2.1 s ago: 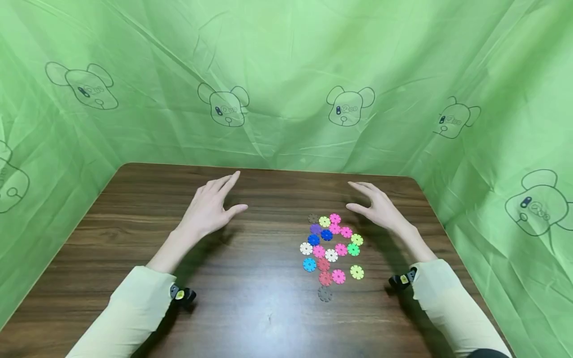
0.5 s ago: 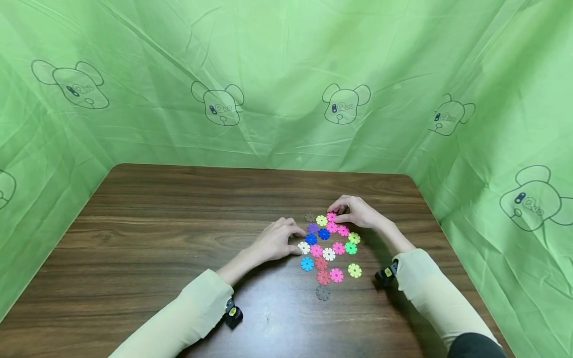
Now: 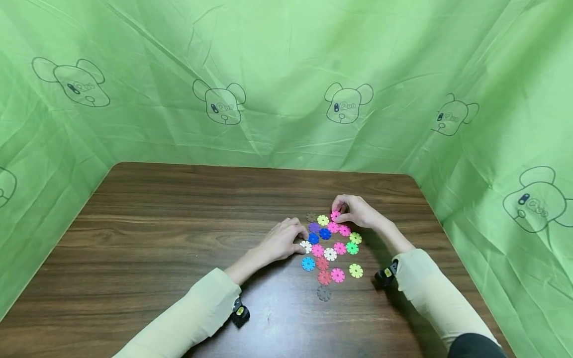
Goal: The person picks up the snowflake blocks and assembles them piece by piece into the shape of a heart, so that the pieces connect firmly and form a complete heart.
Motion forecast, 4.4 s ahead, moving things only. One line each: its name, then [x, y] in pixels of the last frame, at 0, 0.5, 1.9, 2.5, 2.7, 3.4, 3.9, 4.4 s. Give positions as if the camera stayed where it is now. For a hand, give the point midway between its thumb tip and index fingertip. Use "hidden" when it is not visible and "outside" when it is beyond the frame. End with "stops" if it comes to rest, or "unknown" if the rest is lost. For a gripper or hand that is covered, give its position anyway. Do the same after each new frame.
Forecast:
white snowflake block: [305, 247] [304, 241] [284, 217] [287, 221] [287, 221] [283, 215] [277, 211] [275, 210]
pink snowflake block: [336, 216] [335, 212] [302, 213] [299, 216] [298, 218] [294, 216] [288, 212] [287, 211]
left hand: [306, 248] [304, 243] [282, 216] [284, 219] [285, 220] [282, 214] [275, 210] [274, 209]
right hand: [333, 218] [333, 212] [301, 214] [295, 219] [294, 221] [293, 216] [316, 208] [321, 212]

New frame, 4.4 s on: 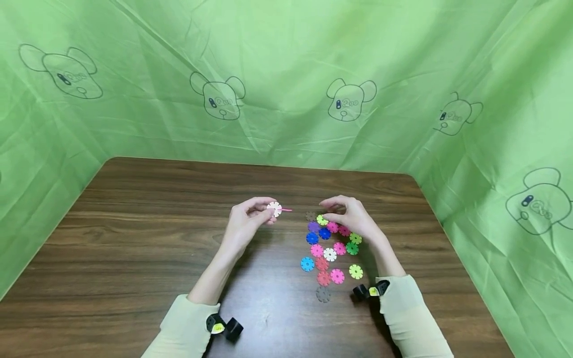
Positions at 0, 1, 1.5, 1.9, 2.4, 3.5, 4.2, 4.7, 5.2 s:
white snowflake block: [275, 209] [276, 210] [279, 214] [282, 216] [285, 220] [285, 224] [279, 215] [273, 210] [273, 209]
pink snowflake block: [286, 210] [288, 214] [288, 219] [289, 226] [289, 230] [289, 235] [290, 218] [285, 208] [285, 206]
yellow-green snowflake block: [322, 220] [324, 217] [317, 209] [308, 207] [298, 213] [294, 218] [280, 203] [269, 199] [268, 198]
left hand: [273, 208] [275, 209] [275, 212] [280, 214] [284, 216] [284, 220] [276, 214] [270, 210] [269, 209]
right hand: [321, 212] [321, 219] [317, 209] [308, 207] [297, 213] [292, 220] [311, 203] [323, 212] [321, 229]

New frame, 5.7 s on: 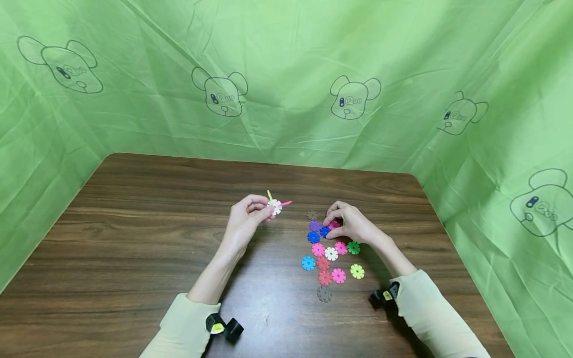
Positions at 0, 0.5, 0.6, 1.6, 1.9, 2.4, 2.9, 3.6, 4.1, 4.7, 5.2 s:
white snowflake block: [275, 207] [277, 207] [277, 207] [281, 210] [283, 211] [283, 213] [287, 216] [281, 237] [277, 234] stops
pink snowflake block: [286, 203] [288, 206] [288, 206] [292, 209] [292, 210] [293, 212] [296, 212] [288, 229] [283, 224] [281, 222] [280, 220]
yellow-green snowflake block: [269, 195] [272, 197] [273, 196] [280, 200] [280, 201] [281, 201] [279, 206] [274, 222] [271, 234] [267, 232] [265, 231]
dark blue snowflake block: [325, 232] [325, 225] [323, 221] [306, 208] [304, 209] [302, 210] [304, 207] [295, 220] [288, 215] [284, 212] [282, 210]
left hand: [270, 207] [272, 208] [272, 208] [276, 209] [277, 210] [278, 212] [280, 208] [287, 221] [281, 218] [278, 216] [277, 214]
right hand: [324, 234] [324, 226] [323, 222] [306, 208] [304, 209] [302, 209] [304, 202] [295, 214] [302, 210] [310, 222] [312, 227]

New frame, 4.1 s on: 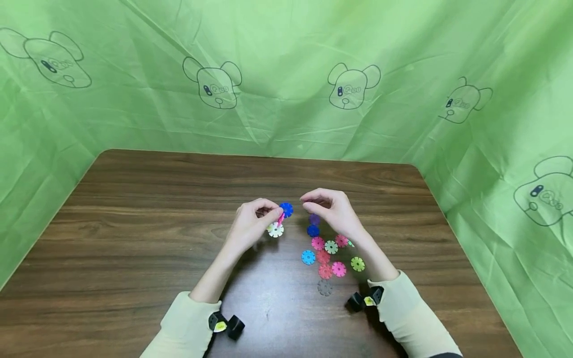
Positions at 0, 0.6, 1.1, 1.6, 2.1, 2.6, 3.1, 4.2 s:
purple snowflake block: [314, 220] [314, 220] [314, 220] [315, 218] [311, 206] [298, 208] [296, 209] [292, 213]
right hand: [301, 204] [309, 216] [311, 221] [314, 219] [310, 206] [298, 209] [294, 212] [291, 215]

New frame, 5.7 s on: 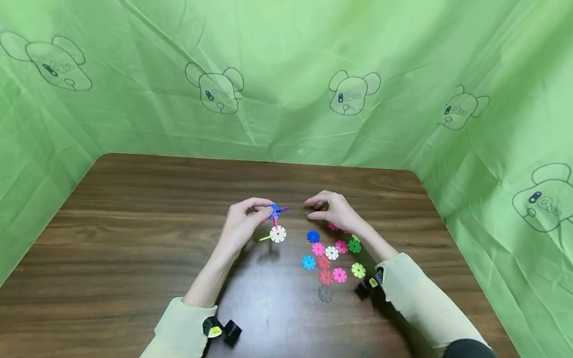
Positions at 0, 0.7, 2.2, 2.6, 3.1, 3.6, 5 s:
yellow-green snowflake block: [265, 239] [266, 238] [267, 228] [267, 232] [265, 235] [266, 236] [274, 248]
brown snowflake block: [310, 213] [311, 212] [300, 205] [298, 206] [296, 209] [296, 209] [290, 208]
left hand: [271, 210] [273, 209] [275, 206] [275, 208] [275, 210] [276, 211] [286, 215]
right hand: [305, 211] [308, 214] [299, 205] [298, 206] [296, 208] [296, 208] [292, 205]

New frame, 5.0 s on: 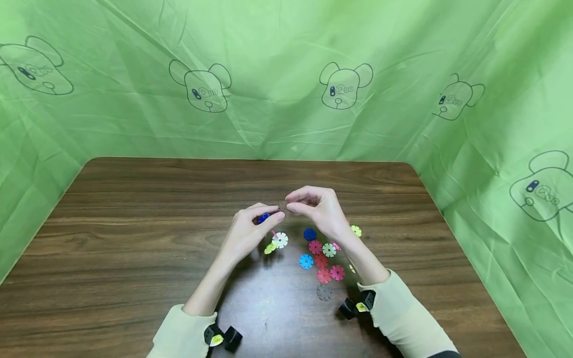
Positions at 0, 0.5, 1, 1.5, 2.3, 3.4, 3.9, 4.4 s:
dark blue snowflake block: [310, 235] [310, 235] [310, 235] [308, 233] [305, 221] [301, 212] [295, 211] [295, 211]
left hand: [280, 213] [275, 209] [273, 208] [270, 206] [272, 200] [283, 210] stops
right hand: [285, 203] [295, 211] [303, 227] [302, 235] [303, 221] [301, 212] [297, 213] [297, 214]

